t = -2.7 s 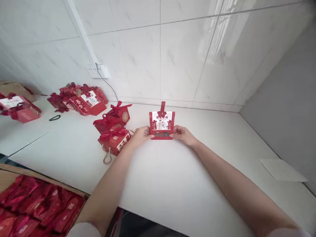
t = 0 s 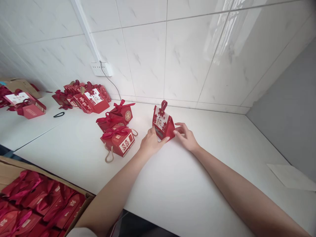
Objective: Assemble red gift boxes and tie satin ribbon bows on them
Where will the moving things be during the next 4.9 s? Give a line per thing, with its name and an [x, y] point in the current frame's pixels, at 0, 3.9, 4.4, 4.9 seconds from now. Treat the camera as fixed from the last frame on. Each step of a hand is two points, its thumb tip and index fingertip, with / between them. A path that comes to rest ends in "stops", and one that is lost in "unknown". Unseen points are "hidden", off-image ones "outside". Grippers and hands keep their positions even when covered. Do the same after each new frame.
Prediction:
red triangular gift box with white picture panel: [163, 124] [165, 125] [173, 123] [161, 120]
left hand: [169, 137]/[157, 128] [165, 130]/[156, 113] [173, 138]/[160, 114] [150, 120]/[152, 119]
right hand: [175, 130]/[175, 126] [169, 129]/[167, 125] [182, 126]/[176, 122] [173, 130]/[166, 127]

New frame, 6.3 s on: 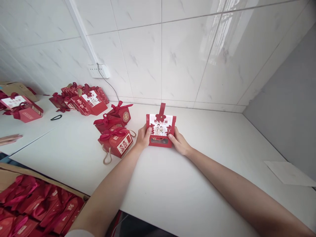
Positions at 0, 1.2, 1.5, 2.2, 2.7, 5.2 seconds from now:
red triangular gift box with white picture panel: [160, 130] [160, 133] [161, 131] [164, 137] [162, 136] [164, 125]
right hand: [168, 134]/[167, 126] [168, 137]/[167, 129] [170, 132]/[168, 128] [176, 126]/[171, 127] [174, 127]/[172, 124] [173, 127]/[172, 119]

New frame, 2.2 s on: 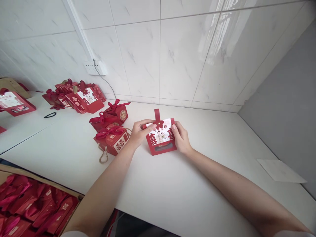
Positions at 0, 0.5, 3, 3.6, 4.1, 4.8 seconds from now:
red triangular gift box with white picture panel: [161, 136] [159, 135] [162, 124] [162, 124] [164, 122] [161, 131]
right hand: [173, 125]/[169, 126] [171, 126]/[169, 123] [171, 126]/[170, 118] [165, 132]/[170, 117] [165, 133]/[178, 116] [161, 139]/[169, 118]

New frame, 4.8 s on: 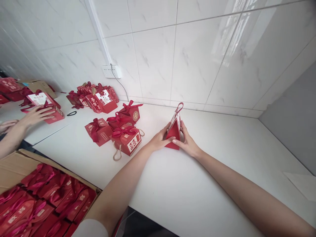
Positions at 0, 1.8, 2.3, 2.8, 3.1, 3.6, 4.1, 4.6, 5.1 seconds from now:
red triangular gift box with white picture panel: [173, 132] [159, 187] [166, 139] [169, 133] [170, 129] [168, 128] [168, 127] [171, 130] [171, 130]
red gift box with bow and rope handles: [127, 140] [161, 130] [168, 116] [170, 111] stops
left hand: [176, 138]/[172, 121] [162, 141]/[155, 117] [158, 124]/[158, 124] [164, 128]/[166, 120] [171, 136]/[167, 119] [160, 124]/[163, 118] [161, 123]/[161, 119] [163, 126]/[170, 128] [163, 127]/[170, 131]
right hand: [173, 140]/[182, 120] [177, 214]/[157, 160] [167, 151]/[173, 126] [168, 144]/[177, 123] [175, 135]/[175, 124] [174, 136]/[178, 123] [181, 131]/[181, 122] [172, 141]/[189, 119] [173, 141]/[185, 121]

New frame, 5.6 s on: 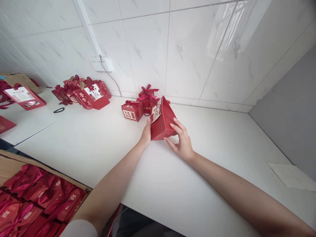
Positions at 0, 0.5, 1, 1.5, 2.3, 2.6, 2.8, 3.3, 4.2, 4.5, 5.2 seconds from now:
red triangular gift box with white picture panel: [162, 120] [154, 127] [153, 135] [163, 128] [168, 125] [169, 127] [168, 128] [170, 126] [169, 125] [169, 126] [156, 126]
left hand: [149, 117]/[158, 118] [147, 116]/[152, 118] [148, 118]/[151, 121] [152, 122]/[161, 118] [156, 122]/[158, 116] [157, 123]/[161, 119] [158, 124]/[165, 122] [163, 125]/[168, 122] [165, 124]/[170, 121] [165, 125]/[169, 121] [158, 117]/[161, 117]
right hand: [166, 138]/[171, 124] [165, 141]/[176, 121] [160, 152]/[167, 127] [161, 146]/[186, 118] [162, 142]/[171, 127] [162, 140]/[176, 121] [161, 141]/[182, 118] [162, 141]/[184, 114] [160, 141]/[183, 113] [161, 140]/[183, 114] [163, 154]/[178, 119]

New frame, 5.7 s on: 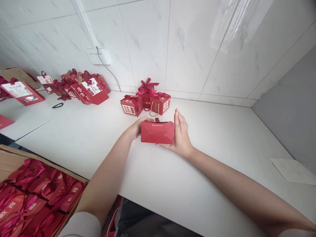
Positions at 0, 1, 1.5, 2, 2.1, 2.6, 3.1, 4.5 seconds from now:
right hand: [157, 144]/[177, 113] [156, 149]/[170, 116] [156, 149]/[170, 116] [156, 144]/[177, 113] [156, 144]/[177, 114] [155, 150]/[177, 114] [158, 153]/[169, 117] [167, 132]/[166, 121]

